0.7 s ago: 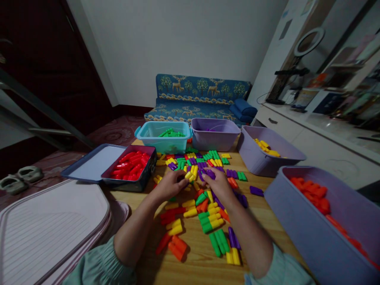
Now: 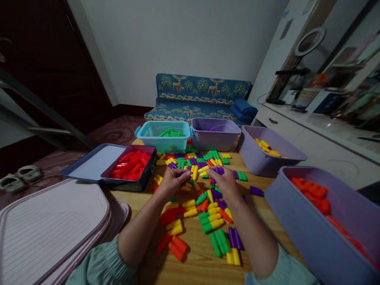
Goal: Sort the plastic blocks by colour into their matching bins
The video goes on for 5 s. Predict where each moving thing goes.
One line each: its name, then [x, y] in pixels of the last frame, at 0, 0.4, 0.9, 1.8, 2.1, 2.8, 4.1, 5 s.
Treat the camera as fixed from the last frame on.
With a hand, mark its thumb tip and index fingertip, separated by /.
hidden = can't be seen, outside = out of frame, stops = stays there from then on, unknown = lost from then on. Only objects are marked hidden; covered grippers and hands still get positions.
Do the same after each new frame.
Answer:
purple plastic block: [217, 171] [213, 169] [205, 171] [209, 170] [213, 137] hidden hidden hidden
purple plastic block: [182, 173] [190, 170] [188, 170] [201, 168] [209, 137] hidden hidden hidden
left hand: [194, 172]/[193, 177] [176, 158]/[190, 161] [179, 162]/[192, 162] [202, 170]/[202, 164] [211, 138]/[213, 136] [215, 117]/[217, 120] [204, 158]/[202, 156] [184, 173]/[188, 170]
right hand: [206, 170]/[208, 172] [205, 169]/[205, 168] [197, 174]/[197, 164] [199, 170]/[201, 166] [211, 136]/[214, 136] unknown

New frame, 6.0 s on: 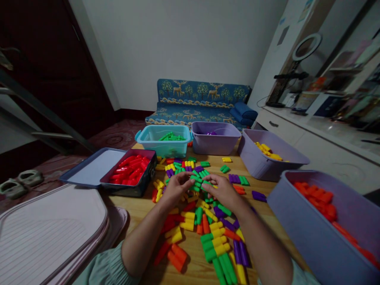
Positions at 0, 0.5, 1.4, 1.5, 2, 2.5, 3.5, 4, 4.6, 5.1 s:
green plastic block: [195, 180] [187, 185] [177, 178] [177, 177] [178, 179] [184, 182] [180, 179] stops
purple plastic block: hidden hidden hidden hidden hidden hidden [214, 186] [210, 186] [212, 180] [205, 180]
left hand: [197, 180]/[195, 175] [190, 172]/[194, 176] [185, 177]/[180, 175] [184, 177]/[179, 172] [187, 173]/[188, 174] [185, 171]/[189, 170] [194, 177]/[193, 178] [191, 175]/[190, 177] [194, 179]/[192, 174] [193, 178]/[194, 178]
right hand: [203, 184]/[203, 181] [202, 185]/[202, 168] [227, 178]/[226, 178] [227, 178]/[226, 177] [209, 190]/[202, 179] [207, 189]/[198, 180] [211, 180]/[209, 177] [211, 187]/[210, 180] [209, 182]/[208, 179] [201, 180]/[203, 179]

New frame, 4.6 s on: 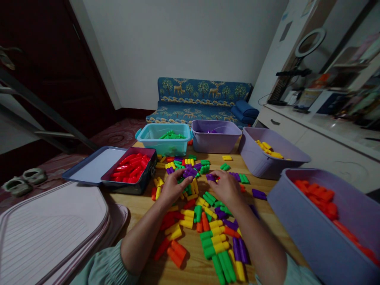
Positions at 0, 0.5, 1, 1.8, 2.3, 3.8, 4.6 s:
green plastic block: [180, 180] [181, 179] [183, 182] [190, 172] [192, 174] [184, 173] [192, 179]
purple plastic block: [211, 178] [204, 178] [204, 176] [204, 174] [205, 175] hidden hidden
left hand: [193, 177]/[192, 172] [193, 176]/[194, 176] [197, 181]/[195, 183] [174, 160]/[188, 159] [191, 178]/[192, 166] [190, 175]/[189, 170] [199, 180]/[201, 175]
right hand: [209, 180]/[208, 177] [201, 178]/[203, 177] [203, 176]/[204, 175] [201, 177]/[201, 172] [201, 178]/[201, 172] [205, 180]/[208, 177] [198, 184]/[194, 172]

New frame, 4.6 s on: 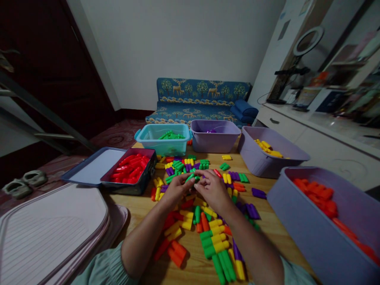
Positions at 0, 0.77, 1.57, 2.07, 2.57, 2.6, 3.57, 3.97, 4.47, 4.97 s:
green plastic block: [192, 179] [169, 129] hidden hidden hidden hidden hidden hidden hidden hidden
green plastic block: hidden hidden [224, 200] [214, 188] [200, 181] [200, 181] [198, 172] [181, 164] [178, 163] [180, 167]
green plastic block: hidden hidden hidden hidden hidden hidden hidden [204, 166] [202, 166] [203, 184]
left hand: [198, 180]/[200, 175] [170, 119]/[171, 119] [177, 175]/[183, 164] [178, 173]/[182, 165] [181, 173]/[183, 167] [182, 173]/[183, 167] [199, 181]/[200, 165] [180, 163]/[182, 160] [176, 163]/[177, 160] [177, 162]/[180, 161]
right hand: [197, 184]/[193, 172] [173, 134]/[180, 122] [229, 206]/[225, 195] [212, 193]/[216, 189] [200, 185]/[200, 178] [200, 185]/[200, 179] [198, 178]/[199, 172] [208, 171]/[206, 167] [203, 172]/[200, 163] [204, 176]/[201, 174]

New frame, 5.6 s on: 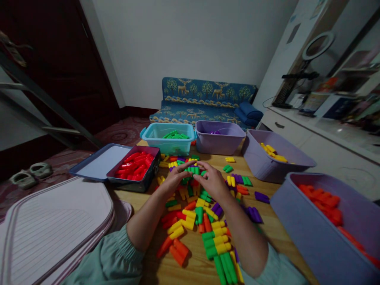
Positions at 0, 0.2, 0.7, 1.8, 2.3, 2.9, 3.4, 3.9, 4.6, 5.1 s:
green plastic block: [192, 169] [193, 173] [194, 174] [195, 171] [188, 160] hidden hidden hidden hidden hidden
green plastic block: [202, 173] [202, 171] [200, 170] [199, 168] [193, 162] hidden hidden hidden hidden hidden
green plastic block: hidden hidden hidden hidden hidden hidden hidden hidden [198, 176] [205, 182]
left hand: [193, 174]/[196, 161] [197, 174]/[198, 163] [194, 169]/[196, 160] [194, 169]/[195, 164] [192, 162]/[190, 156] [183, 130]/[182, 123] [195, 183]/[200, 174] [188, 177]/[191, 170] [179, 178]/[189, 171] [189, 178]/[202, 172]
right hand: [196, 176]/[196, 165] [200, 174]/[200, 170] [197, 172]/[199, 167] [198, 171]/[199, 166] [190, 168]/[190, 156] [186, 142]/[187, 130] [210, 180]/[208, 174] [197, 181]/[199, 168] [205, 185]/[198, 175] [206, 186]/[202, 174]

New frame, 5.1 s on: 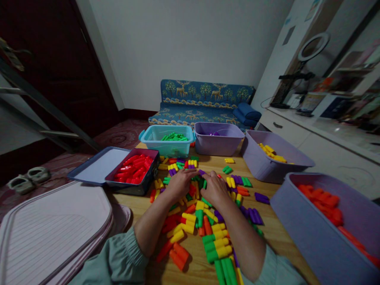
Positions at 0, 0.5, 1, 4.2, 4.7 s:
green plastic block: hidden [191, 179] [185, 168] hidden hidden
left hand: [188, 180]/[201, 173] [187, 183]/[194, 176] [190, 172]/[189, 167] [191, 177]/[194, 173] [191, 177]/[194, 173]
right hand: [205, 188]/[202, 176] [204, 188]/[201, 175] [203, 180]/[200, 172] unknown

